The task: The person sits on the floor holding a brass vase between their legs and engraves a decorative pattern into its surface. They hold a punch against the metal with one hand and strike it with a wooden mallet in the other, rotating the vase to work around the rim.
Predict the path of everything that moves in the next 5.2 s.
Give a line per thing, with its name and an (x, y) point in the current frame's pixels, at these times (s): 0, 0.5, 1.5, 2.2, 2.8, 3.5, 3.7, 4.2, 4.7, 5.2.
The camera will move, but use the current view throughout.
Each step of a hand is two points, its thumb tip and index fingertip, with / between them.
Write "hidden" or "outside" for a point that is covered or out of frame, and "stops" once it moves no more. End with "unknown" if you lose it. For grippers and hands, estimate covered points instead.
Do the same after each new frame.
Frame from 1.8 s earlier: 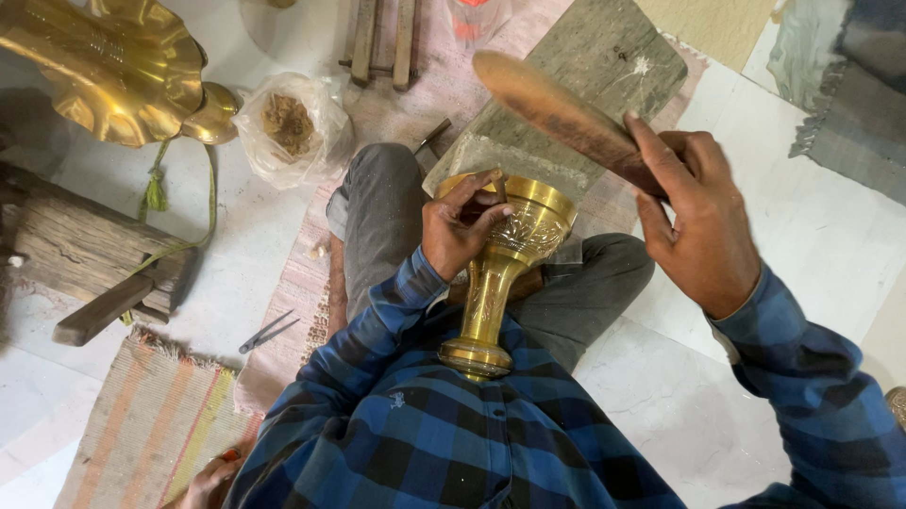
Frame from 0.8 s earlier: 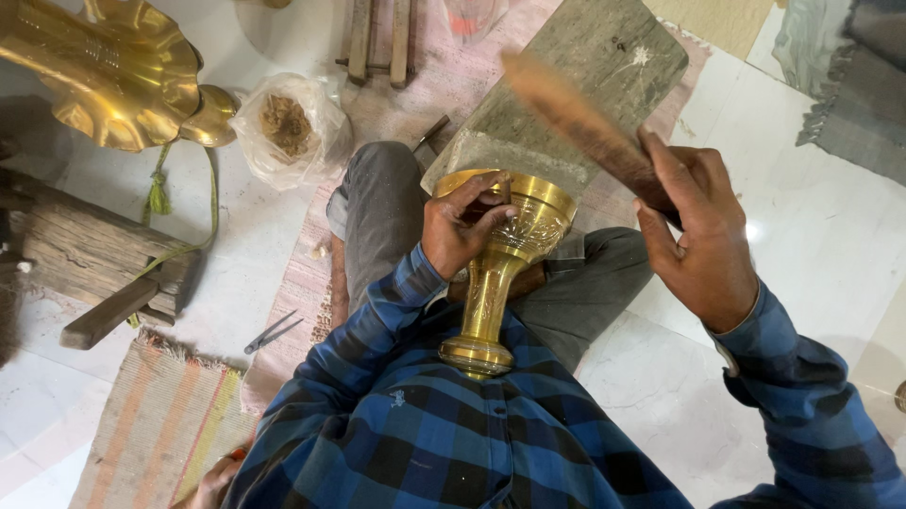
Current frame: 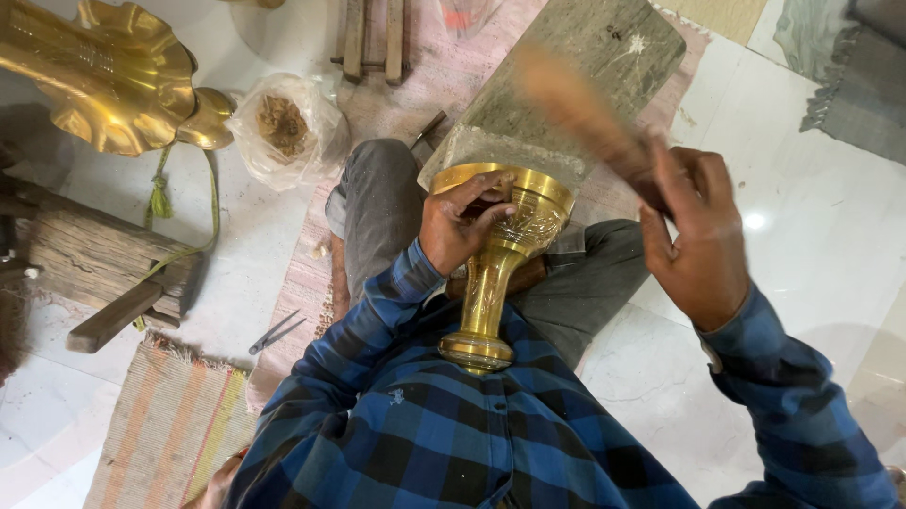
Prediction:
wooden mallet stick: (602, 131) (599, 149) (604, 176) (588, 180) (563, 199) (572, 199) (582, 200) (555, 261) (552, 282) (614, 330)
small metal punch: (505, 189) (508, 194) (505, 203) (506, 207) (498, 203) (489, 197) (486, 196) (500, 179) (544, 243) (544, 252)
left hand: (509, 210)/(502, 174) (509, 215)/(507, 180) (505, 219)/(508, 187) (506, 223)/(508, 191) (505, 225)/(504, 205) (505, 226)/(506, 208) (497, 198)/(494, 184) (509, 194)/(524, 155) (523, 239)/(563, 246) (521, 237)/(554, 255)
right hand: (645, 210)/(637, 146) (641, 219)/(634, 157) (637, 233)/(660, 179) (638, 227)/(640, 174) (635, 235)/(605, 190) (628, 249)/(640, 196) (628, 259)/(635, 211) (537, 308)/(568, 285) (536, 305)/(562, 290) (564, 303)/(581, 302)

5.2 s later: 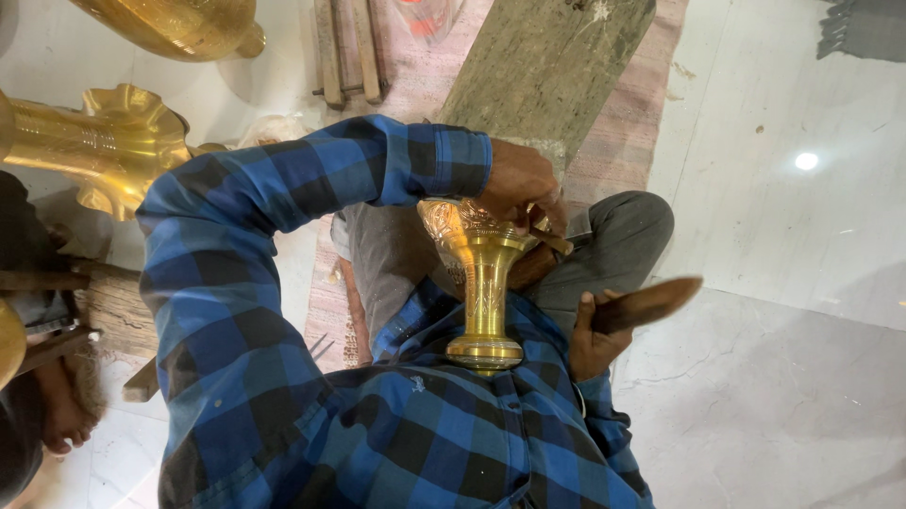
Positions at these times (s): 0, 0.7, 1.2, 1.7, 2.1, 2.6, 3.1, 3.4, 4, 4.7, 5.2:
wooden mallet stick: (641, 307) (599, 267) (583, 255) (652, 284) (714, 307) (668, 271) (684, 286) (668, 262) (669, 262) (625, 261) (594, 233)
small metal punch: (551, 240) (557, 224) (546, 216) (548, 223) (549, 214) (546, 213) (546, 210) (543, 210) (538, 209) (533, 208) (520, 166)
left hand: (524, 229)/(561, 241) (525, 212)/(574, 228) (522, 219)/(568, 211) (517, 223)/(562, 222) (522, 214)/(564, 210) (521, 218)/(564, 210) (521, 216)/(564, 206) (519, 215)/(564, 206) (518, 213)/(560, 200) (511, 215)/(552, 203) (511, 186)/(533, 140)
right hand: (584, 287)/(602, 283) (564, 291)/(583, 294) (560, 288)/(585, 279) (585, 282)/(599, 281) (613, 283)/(624, 287) (600, 283)/(615, 282) (615, 282)/(631, 282) (605, 283)/(620, 286) (612, 278)/(626, 273) (613, 280)/(625, 285) (588, 283)/(614, 277)

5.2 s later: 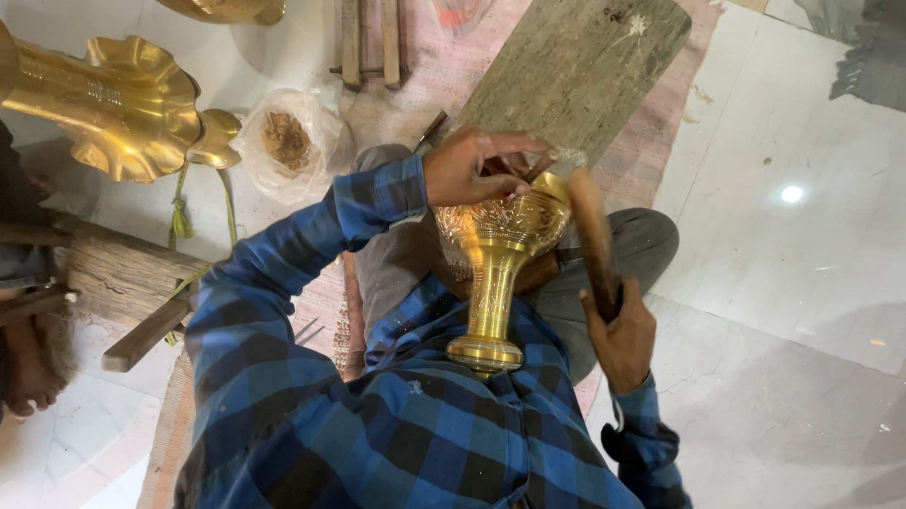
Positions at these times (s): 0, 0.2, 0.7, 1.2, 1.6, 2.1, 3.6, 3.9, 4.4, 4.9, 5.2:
wooden mallet stick: (596, 245) (610, 220) (620, 199) (636, 147) (606, 118) (595, 66) (637, 187) (667, 217) (606, 240) (623, 224) (615, 217)
small metal punch: (535, 171) (529, 164) (523, 150) (505, 167) (511, 167) (512, 168) (448, 151) (483, 163) (564, 189) stops
left hand: (523, 190)/(551, 147) (515, 189)/(538, 144) (526, 165)/(538, 132) (516, 184)/(499, 143) (523, 188)/(510, 142) (521, 191)/(506, 149) (456, 156)/(447, 126) (492, 178)/(487, 147) (546, 210)/(581, 172) stops
right hand: (584, 293)/(610, 290) (619, 261)/(641, 249) (653, 244)/(665, 224) (660, 199)/(693, 180) (678, 158)/(690, 132) (633, 154)/(640, 124) (631, 238)/(650, 242) (612, 256)/(617, 266) (578, 274)/(592, 274) (631, 255)/(646, 251) (616, 267)/(637, 252)

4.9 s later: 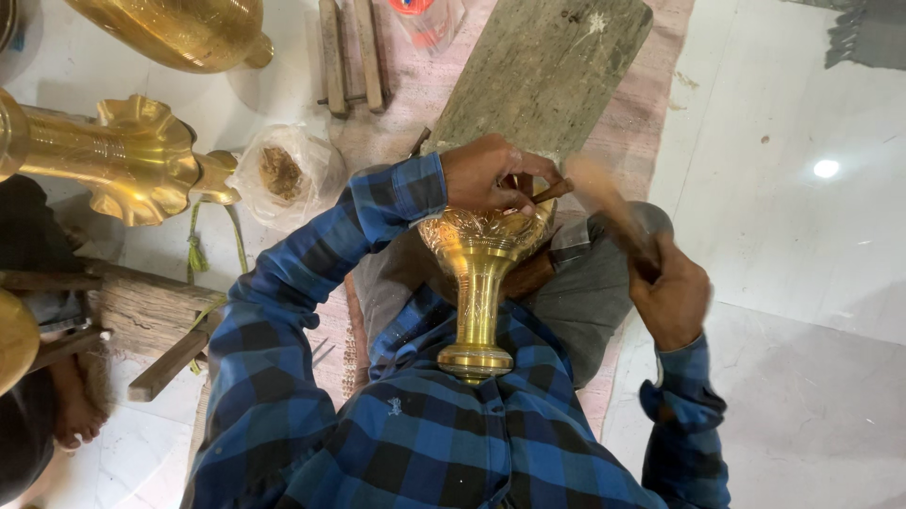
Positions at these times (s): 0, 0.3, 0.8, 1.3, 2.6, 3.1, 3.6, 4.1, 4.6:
wooden mallet stick: (617, 219) (610, 213) (584, 220) (660, 119) (589, 244) (608, 242) (599, 240) (573, 231) (583, 199)
small metal punch: (551, 192) (553, 192) (509, 187) (511, 190) (544, 217) (541, 219) (541, 219) (491, 208) (499, 215)
left hand: (527, 212)/(560, 180) (530, 209)/(563, 176) (507, 209)/(517, 170) (509, 212)/(517, 170) (519, 229)/(556, 205) (518, 225)/(553, 216) (516, 225)/(555, 205) (488, 224)/(494, 194) (492, 228)/(501, 202)
right hand: (629, 250)/(644, 244) (617, 263)/(637, 246) (616, 260)/(629, 241) (639, 194)/(650, 177) (582, 284)/(601, 275) (607, 277)/(620, 270) (598, 288)/(618, 276) (602, 274)/(618, 260) (654, 231)/(644, 207)

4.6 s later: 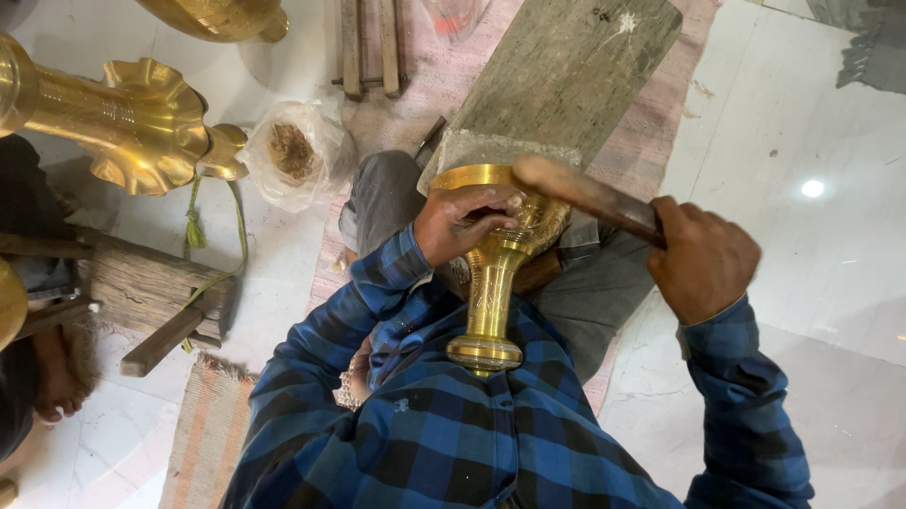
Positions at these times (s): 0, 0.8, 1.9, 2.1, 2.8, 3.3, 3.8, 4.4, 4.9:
wooden mallet stick: (595, 199) (566, 202) (588, 209) (590, 194) (612, 196) (619, 199) (604, 199) (606, 199) (608, 211)
small metal punch: (511, 209) hidden (473, 211) (476, 213) stops
left hand: (502, 222)/(515, 196) (507, 229)/(517, 209) (497, 213)/(482, 205) (499, 213)/(483, 208) (492, 225)/(480, 201) (492, 217)/(472, 191) (496, 219)/(484, 206) stops
right hand: (662, 236)/(655, 211) (637, 227)/(631, 207) (604, 261)/(631, 213) (636, 237)/(629, 190) (609, 216)/(557, 186) (632, 210)/(583, 172) (632, 213)/(572, 189) (645, 216)/(592, 186) (644, 218)/(585, 197)

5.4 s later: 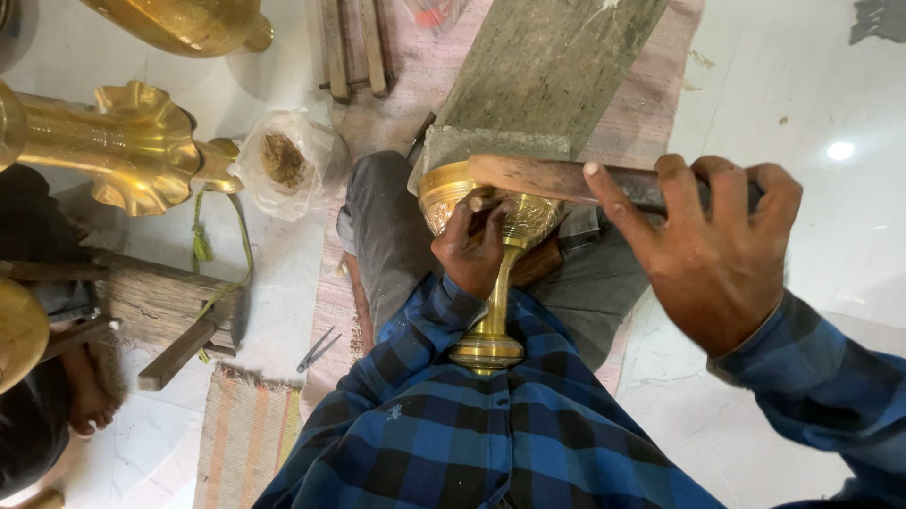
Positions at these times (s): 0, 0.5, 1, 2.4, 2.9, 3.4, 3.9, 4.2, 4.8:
wooden mallet stick: (619, 185) (615, 203) (622, 193) (582, 201) (611, 185) (580, 221) (613, 238) (615, 250) (567, 266)
small metal punch: (480, 206) (471, 202) (462, 197) hidden (486, 196) (470, 183) (453, 169) (493, 151) (581, 188)
left hand: (496, 209)/(486, 192) (502, 215)/(493, 203) (480, 199)/(461, 178) (500, 205)/(495, 192) (499, 204)/(486, 180) (498, 208)/(497, 204) (441, 157)/(439, 141) (500, 174)/(503, 153) (556, 204)/(605, 178)
right hand: (671, 197)/(607, 173) (649, 213)/(591, 197) (693, 212)/(654, 175) (649, 210)/(605, 188) (689, 202)/(641, 173) (661, 230)/(619, 206) (597, 290)/(611, 258) (582, 293)/(588, 266) (558, 313)/(584, 268)

